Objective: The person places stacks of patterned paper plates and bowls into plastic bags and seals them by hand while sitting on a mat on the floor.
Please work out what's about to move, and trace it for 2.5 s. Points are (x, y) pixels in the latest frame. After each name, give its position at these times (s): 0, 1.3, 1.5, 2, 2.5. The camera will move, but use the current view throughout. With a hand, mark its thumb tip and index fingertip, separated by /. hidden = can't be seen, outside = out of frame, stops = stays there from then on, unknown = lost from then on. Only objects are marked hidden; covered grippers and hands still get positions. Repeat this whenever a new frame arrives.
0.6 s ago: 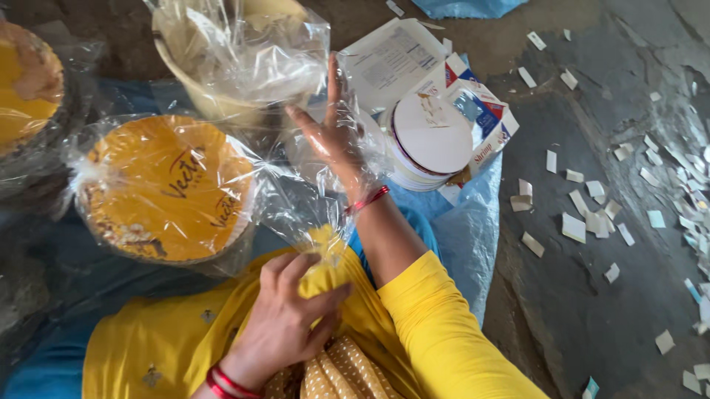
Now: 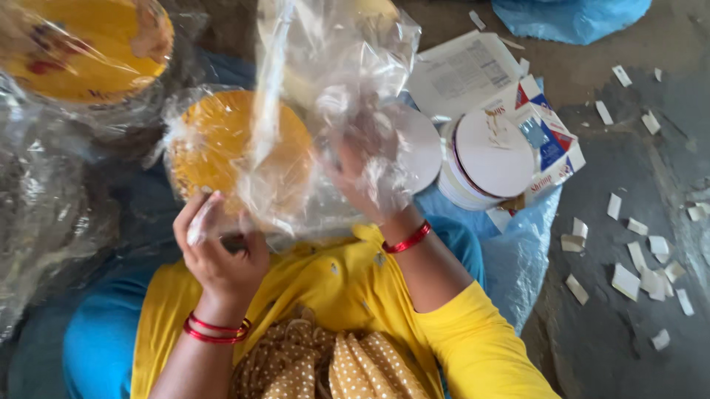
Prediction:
clear plastic bag: (327, 139) (326, 172) (354, 142) (407, 167) (419, 177)
left hand: (244, 215)/(218, 196) (255, 223)/(234, 194) (256, 223)/(233, 206) (259, 234)/(244, 211) (269, 237)/(253, 216)
right hand: (325, 191)/(328, 139) (326, 196)/(318, 155) (311, 182)/(338, 131) (309, 202)/(306, 146) (303, 212)/(296, 178)

